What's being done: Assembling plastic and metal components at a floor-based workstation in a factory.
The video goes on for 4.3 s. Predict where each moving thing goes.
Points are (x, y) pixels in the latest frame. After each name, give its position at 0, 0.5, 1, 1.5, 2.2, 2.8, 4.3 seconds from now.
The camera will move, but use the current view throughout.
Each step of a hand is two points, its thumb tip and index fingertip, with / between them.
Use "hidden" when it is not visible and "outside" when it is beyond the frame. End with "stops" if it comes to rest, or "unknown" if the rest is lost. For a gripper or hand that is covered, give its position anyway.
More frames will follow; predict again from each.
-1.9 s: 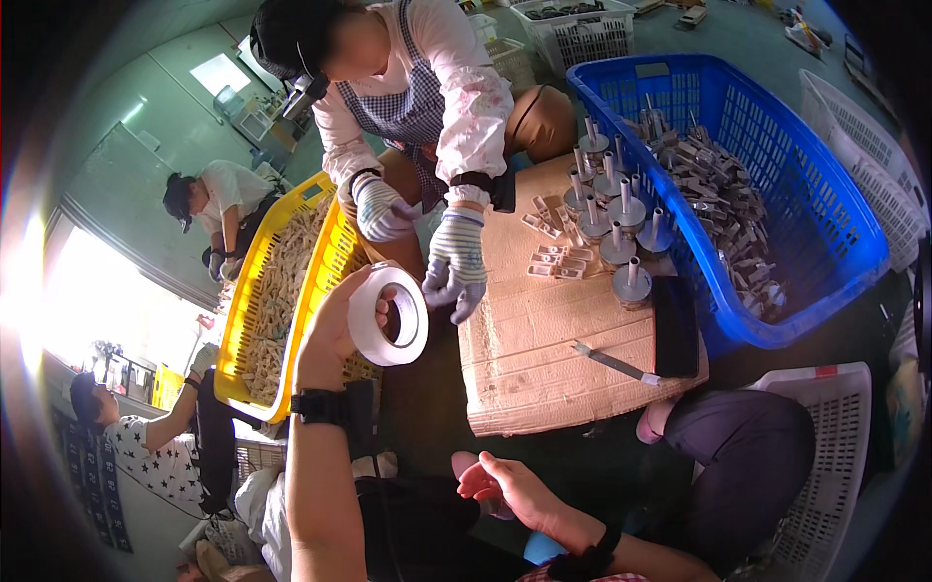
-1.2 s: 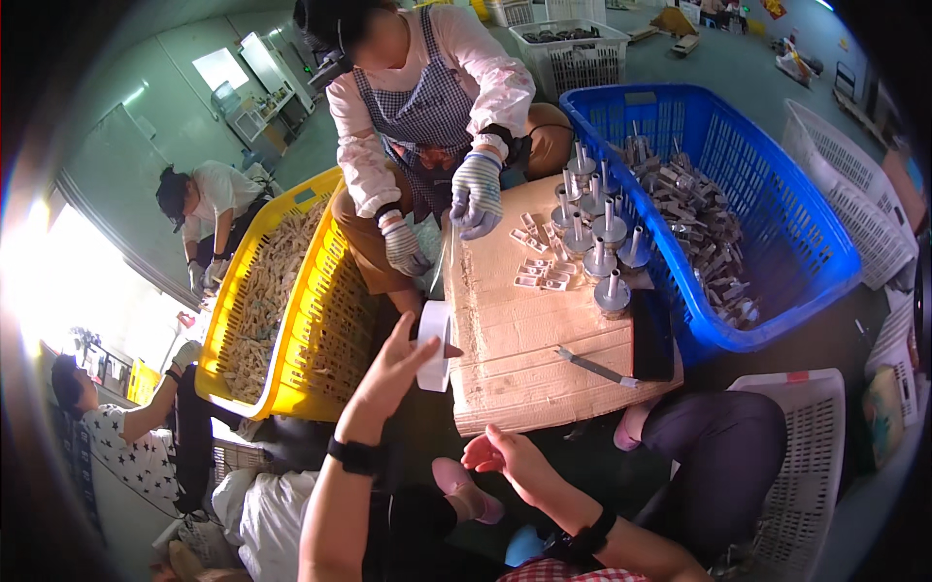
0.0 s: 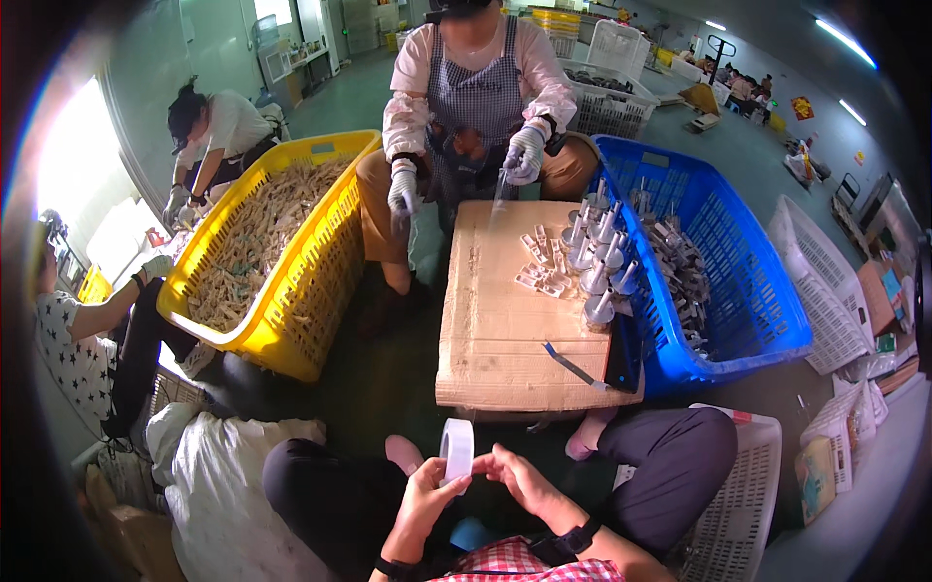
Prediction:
white tape roll: (457, 453) (468, 456) (468, 452) (479, 447) stops
left hand: (469, 477)/(461, 466) (439, 471)/(422, 445) (471, 418)/(475, 418) (470, 420)/(470, 422) (482, 424)/(483, 426) (478, 422)/(483, 426) (475, 419)/(483, 429)
right hand: (497, 449)/(472, 467) (461, 471)/(460, 467) (460, 462)/(460, 462) (472, 455)/(475, 460) stops

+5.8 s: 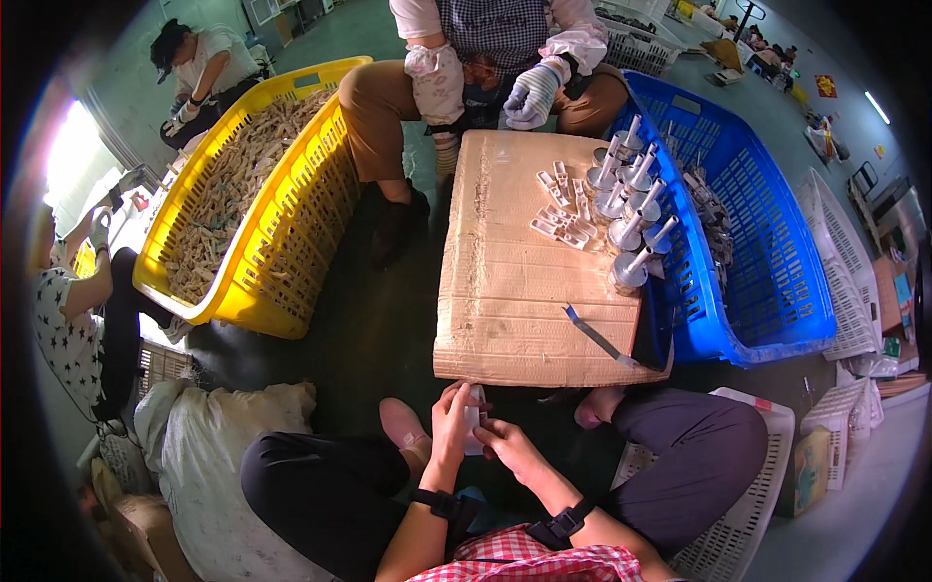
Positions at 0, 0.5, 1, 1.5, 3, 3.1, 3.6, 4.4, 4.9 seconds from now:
white tape roll: (475, 420) (474, 420) (472, 414) (468, 409) (464, 427) (463, 429) (466, 426) (447, 421) (438, 426)
left hand: (465, 386)/(478, 401) (463, 387)/(475, 387) (474, 382)/(472, 381) (467, 395)/(458, 375) (462, 385)/(470, 386) (459, 386)/(467, 385) (462, 390)/(457, 380) (487, 400)/(468, 373) (426, 409)/(382, 371)
right hand: (476, 429)/(475, 438) (476, 429)/(475, 437) (479, 421)/(472, 422) (472, 431)/(471, 433) (468, 450)/(470, 454) (467, 452)/(469, 456) (476, 453)/(466, 453) (486, 433)/(461, 423) (485, 437)/(451, 438)

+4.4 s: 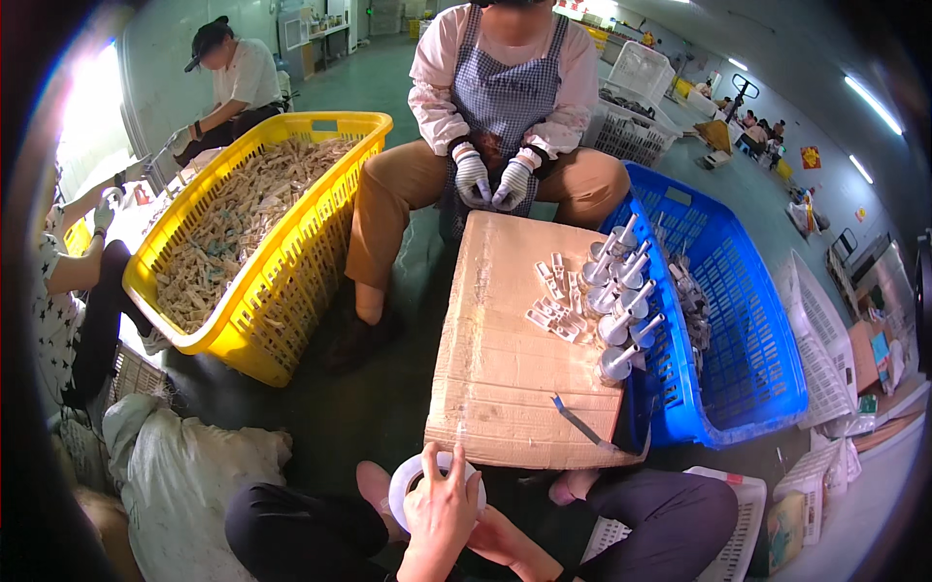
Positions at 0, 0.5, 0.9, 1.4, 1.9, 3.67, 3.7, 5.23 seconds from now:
white tape roll: (434, 493) (428, 499) (433, 495) (454, 498) (455, 497) (447, 485) (444, 485) (456, 487)
left hand: (476, 478)/(460, 452) (422, 483)/(378, 442) (462, 529)/(422, 464) (477, 527)/(441, 475) (475, 524)/(442, 479) (493, 357)/(477, 329) (490, 351)/(475, 324) (468, 491)/(460, 463)
right hand: (471, 507)/(445, 496) (470, 511)/(437, 509) (483, 480)/(444, 479) (476, 457)/(448, 462) (472, 462)/(451, 467) (436, 501)/(432, 500) (435, 501)/(431, 500) (445, 498)/(442, 502)

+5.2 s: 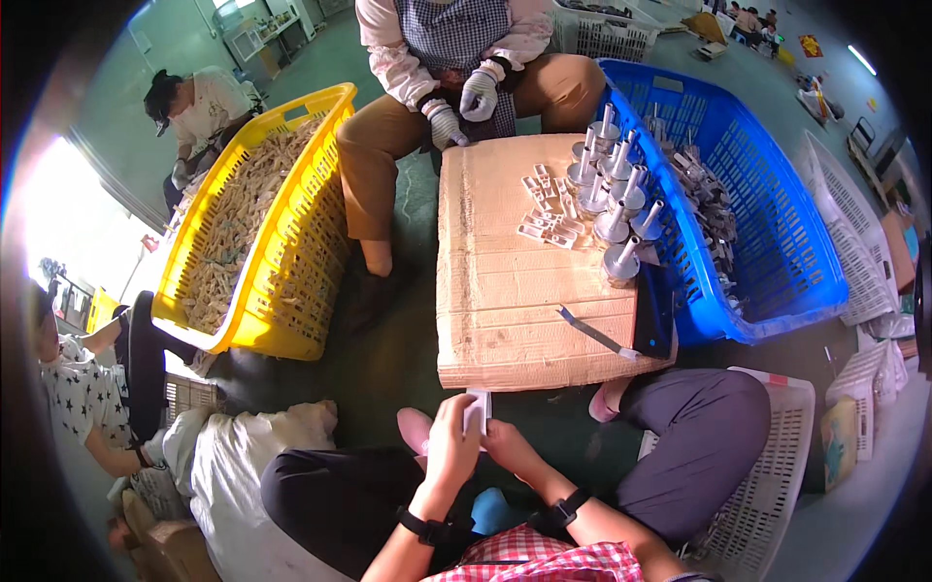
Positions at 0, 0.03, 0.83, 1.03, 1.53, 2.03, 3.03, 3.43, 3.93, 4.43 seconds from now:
white tape roll: (478, 418) (479, 419) (493, 431) (495, 434) (491, 437) (494, 436) (510, 419) (499, 440) (499, 457) (513, 468)
flat metal blade knife: (597, 335) (597, 335) (597, 335) (597, 335) (577, 320) hidden hidden hidden (551, 413) (587, 300)
left hand: (487, 419)/(475, 392) (479, 418)/(466, 396) (482, 404)/(483, 397) (488, 405)/(491, 403) (488, 403)/(492, 403) (490, 399)/(495, 400) (501, 405)/(501, 400) (496, 406)/(501, 403) (502, 436)/(501, 436) (525, 444)/(529, 440)
right hand: (470, 431)/(471, 436) (473, 427)/(472, 436) (494, 425)/(490, 441) (494, 428)/(494, 439) (574, 329)/(584, 314) (556, 351)/(559, 345) (506, 404)/(506, 403) (506, 404)/(505, 402) (553, 414)/(550, 414) (508, 370)/(501, 333)

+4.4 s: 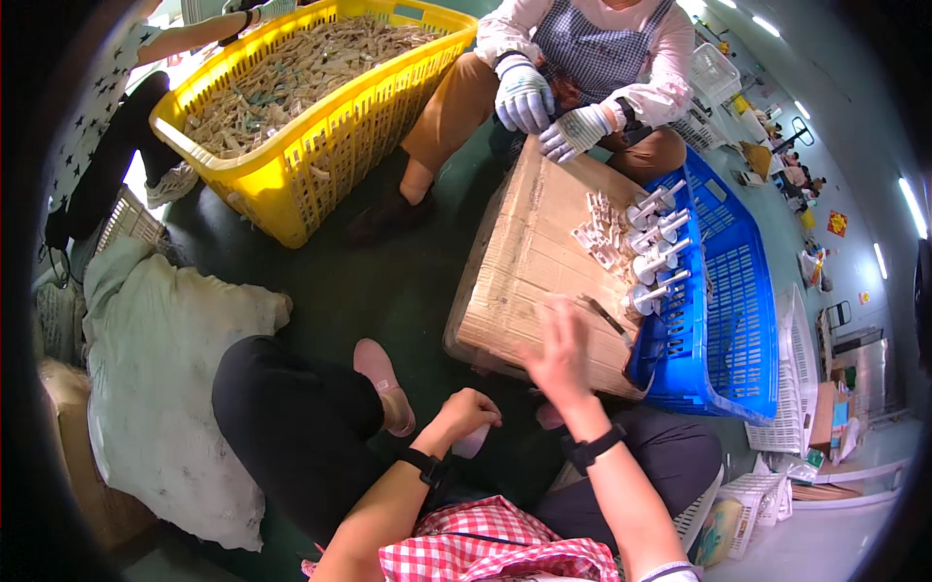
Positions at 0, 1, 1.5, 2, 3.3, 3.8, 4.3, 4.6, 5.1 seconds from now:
white tape roll: (470, 438) (477, 428) (497, 414) (559, 369) (562, 257) (568, 250) (546, 235) (535, 304) (479, 374)
left hand: (493, 419)/(495, 417) (504, 406)/(506, 409) (507, 365)/(514, 363) (525, 354)/(551, 327) (568, 236)/(563, 248) (571, 220)/(565, 236) (548, 328)/(555, 279) (502, 363)/(517, 330) (479, 365)/(467, 351)
right hand: (527, 342)/(543, 307) (546, 372)/(540, 378) (499, 415)/(486, 412) (552, 399)/(583, 367) (527, 357)/(490, 345) (521, 364)/(490, 353) (603, 308)/(579, 282) (563, 322)/(545, 307) (483, 406)/(468, 400)

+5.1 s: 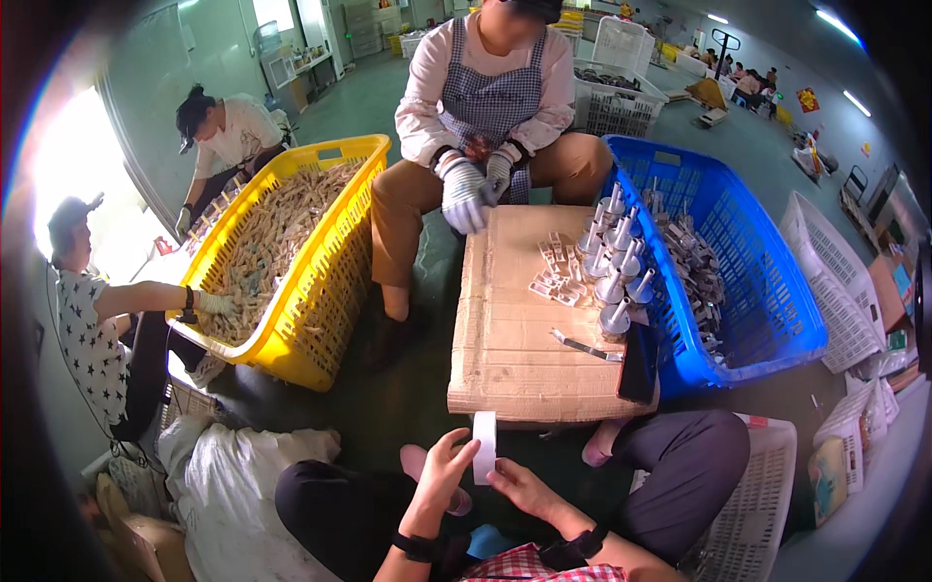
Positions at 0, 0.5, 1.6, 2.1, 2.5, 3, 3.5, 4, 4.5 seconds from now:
left hand: (476, 441)/(471, 431) (459, 444)/(455, 439) (475, 420)/(472, 421) (485, 421)/(485, 415) (482, 417)/(486, 419) (478, 420)/(482, 423) (469, 420)/(475, 424) stops
right hand: (492, 472)/(486, 470) (485, 447)/(483, 452) (483, 464)/(486, 461) (482, 463)/(484, 462) (480, 461)/(480, 461) (477, 464)/(474, 458) (471, 467)/(469, 460) (472, 466)/(472, 457) (478, 461)/(475, 458)

